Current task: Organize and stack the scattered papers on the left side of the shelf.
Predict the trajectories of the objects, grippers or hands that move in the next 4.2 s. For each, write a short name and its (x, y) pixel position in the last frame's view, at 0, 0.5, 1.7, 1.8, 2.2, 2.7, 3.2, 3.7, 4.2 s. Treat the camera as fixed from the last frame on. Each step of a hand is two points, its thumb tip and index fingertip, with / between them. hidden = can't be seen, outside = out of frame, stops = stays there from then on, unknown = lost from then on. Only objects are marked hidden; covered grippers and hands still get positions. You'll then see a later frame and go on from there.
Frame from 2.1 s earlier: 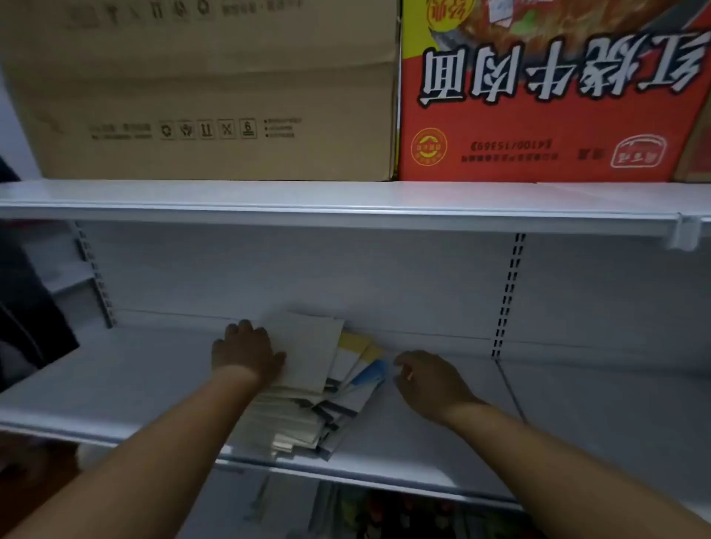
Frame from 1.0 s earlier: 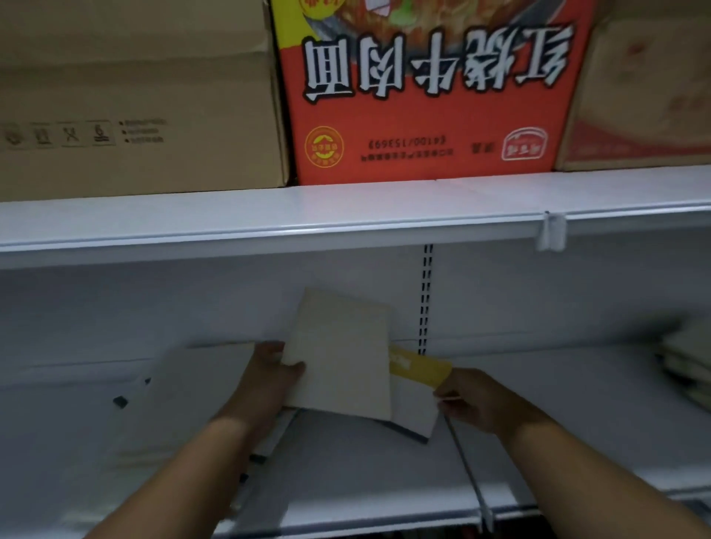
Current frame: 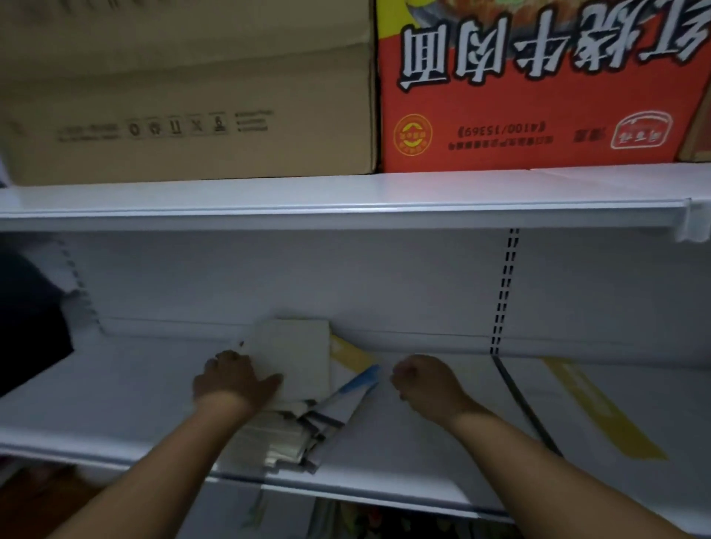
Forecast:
plain cream notebook: (289, 359) (267, 364) (467, 397) (467, 397) (467, 397) (467, 397) hidden hidden hidden
white notebook with yellow stripe: (347, 362) (338, 365) (590, 414) (590, 414) (590, 414) (590, 414) hidden hidden hidden
plain cream notebook: hidden hidden (305, 363) (305, 363) (264, 364) (308, 313) (475, 394) (469, 382) (469, 382)
white notebook with blue stripe: hidden hidden (358, 373) (358, 373) (323, 376) (348, 371) (580, 404) (574, 403) (574, 403)
plain cream notebook: hidden hidden hidden hidden hidden (275, 375) (275, 375) (295, 353) (255, 369)
left hand: (279, 371)/(248, 359) (239, 373)/(225, 363) (362, 375)/(349, 388) (305, 371)/(280, 368) (256, 385)/(220, 374) (276, 327)/(275, 316) (443, 398)/(423, 392) (278, 365)/(256, 350) (227, 383)/(222, 376)
right hand: (395, 377)/(395, 386) (367, 362)/(376, 359) (460, 391)/(457, 401) (417, 388)/(414, 399) (326, 380)/(343, 382) (398, 370)/(401, 377) (645, 440)/(663, 454) (395, 371)/(401, 386) (340, 390)/(355, 381)

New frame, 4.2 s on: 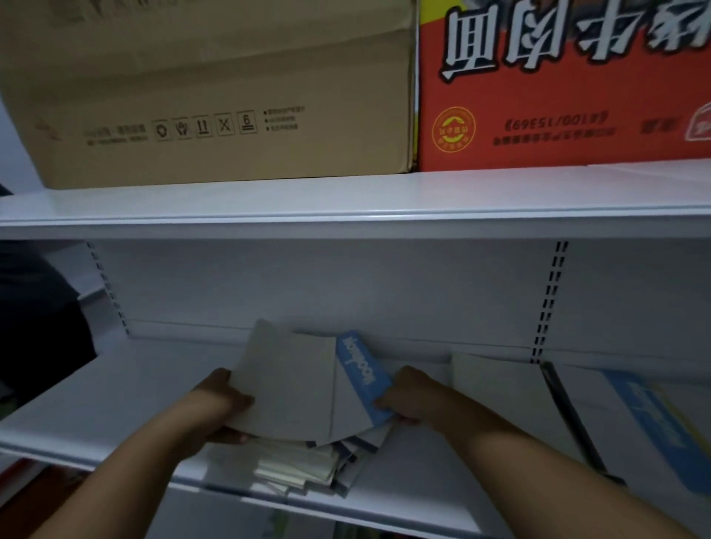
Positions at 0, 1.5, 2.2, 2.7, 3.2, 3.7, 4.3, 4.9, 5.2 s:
plain cream notebook: (286, 383) (532, 426) (532, 426) hidden hidden hidden hidden hidden hidden
white notebook with blue stripe: (355, 387) (634, 417) (634, 417) hidden hidden hidden hidden hidden hidden
plain cream notebook: hidden (275, 385) (458, 343) (513, 395) (504, 398) (504, 398) hidden hidden hidden
white notebook with blue stripe: hidden (357, 398) (534, 394) (632, 415) (641, 433) (641, 433) hidden hidden hidden
plain cream notebook: hidden hidden (287, 381) (287, 381) (293, 369) (275, 387) (503, 395) (510, 397) (510, 397)
white notebook with blue stripe: hidden hidden hidden (364, 399) (364, 399) (350, 398) (644, 418) (581, 401) (581, 401)
plain cream notebook: hidden hidden hidden hidden hidden hidden (314, 394) (308, 397) (293, 408)
left hand: (255, 396)/(249, 386) (255, 406)/(216, 392) (421, 352)/(421, 336) (466, 403)/(459, 387) (326, 383)/(313, 368) (245, 411)/(227, 398) (468, 410)/(451, 391) (284, 400)/(256, 381) (253, 431)/(234, 424)
right hand: (373, 405)/(387, 394) (366, 409)/(394, 370) (584, 399)/(590, 398) outside (472, 402)/(468, 399) (371, 391)/(385, 386) outside/(705, 440) (411, 390)/(407, 394) (344, 385)/(357, 383)

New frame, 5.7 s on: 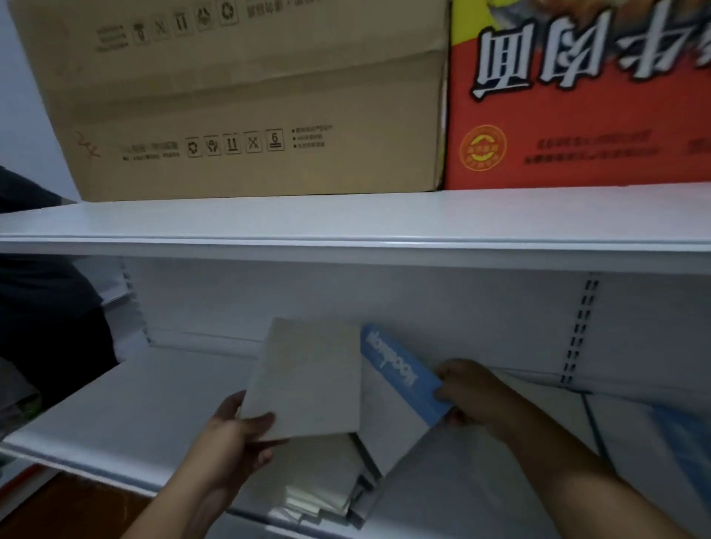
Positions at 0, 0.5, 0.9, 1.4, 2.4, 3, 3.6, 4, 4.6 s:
plain cream notebook: (306, 378) (539, 446) (543, 434) (543, 434) hidden hidden hidden hidden hidden
white notebook with blue stripe: (398, 395) (708, 487) outside hidden hidden hidden hidden hidden hidden
plain cream notebook: hidden (337, 429) (354, 429) (272, 422) (571, 461) (567, 479) (567, 479) hidden hidden
white notebook with blue stripe: hidden (399, 446) (399, 446) (351, 429) (679, 474) (666, 464) (666, 464) hidden hidden
plain cream notebook: hidden hidden hidden hidden (323, 441) (299, 454) (456, 393) (541, 444) (547, 468)
white notebook with blue stripe: hidden hidden hidden hidden (391, 439) (372, 432) (584, 410) (696, 482) (677, 481)
plain cream notebook: hidden hidden hidden hidden hidden hidden hidden (304, 439) (259, 473)
white notebook with blue stripe: hidden hidden hidden hidden hidden hidden hidden (372, 448) (349, 436)
left hand: (274, 418)/(272, 394) (500, 461)/(473, 441) (342, 427)/(317, 405) (234, 445)/(231, 435) (481, 433)/(446, 411) (259, 468)/(227, 477) (410, 417)/(412, 408) (462, 422)/(437, 418) (242, 476)/(216, 482)
right hand: (435, 395)/(429, 393) outside (488, 422)/(485, 414) (346, 425)/(380, 406) outside (372, 458)/(400, 416) (639, 440)/(647, 438) outside (358, 464)/(384, 414)

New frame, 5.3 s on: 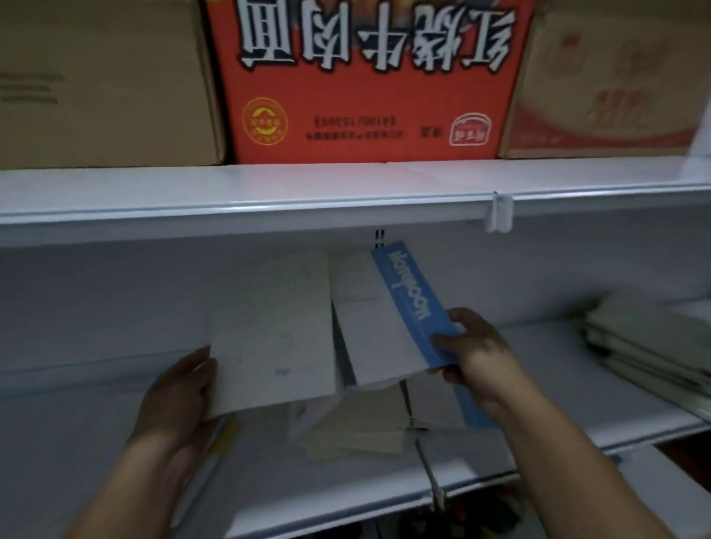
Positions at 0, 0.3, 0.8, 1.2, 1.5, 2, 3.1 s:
plain cream notebook: (272, 333) (336, 310) (374, 385) (374, 385) (374, 385) (374, 385) hidden
white notebook with blue stripe: (391, 317) (534, 286) (455, 379) (437, 374) (437, 374) (437, 374) hidden
plain cream notebook: hidden (159, 443) (159, 443) (57, 478) outside (62, 508) (346, 391)
white notebook with blue stripe: hidden (202, 434) (202, 434) (161, 454) (163, 442) (175, 425) (455, 381)
left hand: (215, 363)/(226, 341) (286, 338)/(296, 325) (300, 381)/(281, 367) (70, 501)/(1, 502) (39, 538)/outside (34, 530)/(34, 504) (229, 411)/(212, 390)
right hand: (432, 337)/(431, 325) (569, 326)/(572, 309) (484, 391)/(503, 380) (172, 454)/(194, 402) (183, 456)/(216, 404) (209, 415)/(225, 396) (360, 379)/(357, 363)

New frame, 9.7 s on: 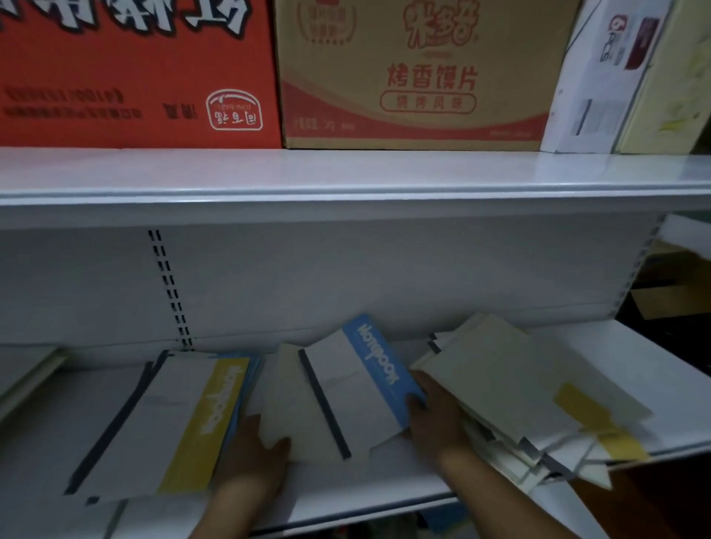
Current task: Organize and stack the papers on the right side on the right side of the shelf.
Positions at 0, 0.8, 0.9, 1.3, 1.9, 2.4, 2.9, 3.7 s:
plain cream notebook: (291, 411) (312, 402) (315, 400) (353, 389) (353, 389) (353, 389) hidden hidden
white notebook with blue stripe: (361, 387) (417, 380) (424, 385) (471, 390) (471, 390) (471, 390) hidden hidden
plain cream notebook: (500, 378) (500, 378) (500, 378) (500, 378) (644, 343) (530, 348) (328, 399) (332, 396)
white notebook with yellow stripe: (578, 413) (578, 413) (578, 413) (578, 413) (578, 413) (555, 372) (419, 388) (458, 417)
plain cream notebook: hidden hidden hidden hidden hidden hidden (545, 362) (495, 355)
white notebook with yellow stripe: hidden hidden hidden hidden hidden hidden (614, 389) (572, 370)
left hand: (289, 436)/(265, 416) (282, 436)/(259, 421) (283, 438)/(258, 423) (358, 391)/(336, 366) (538, 354)/(493, 331) (437, 359)/(416, 352) (294, 425)/(253, 395) (448, 355)/(439, 343)
right hand: (410, 395)/(404, 376) (468, 388)/(462, 367) (461, 392)/(465, 373) (472, 442)/(474, 446) (597, 369)/(585, 370) (618, 381)/(625, 372) (462, 397)/(470, 405) (599, 389)/(616, 380)

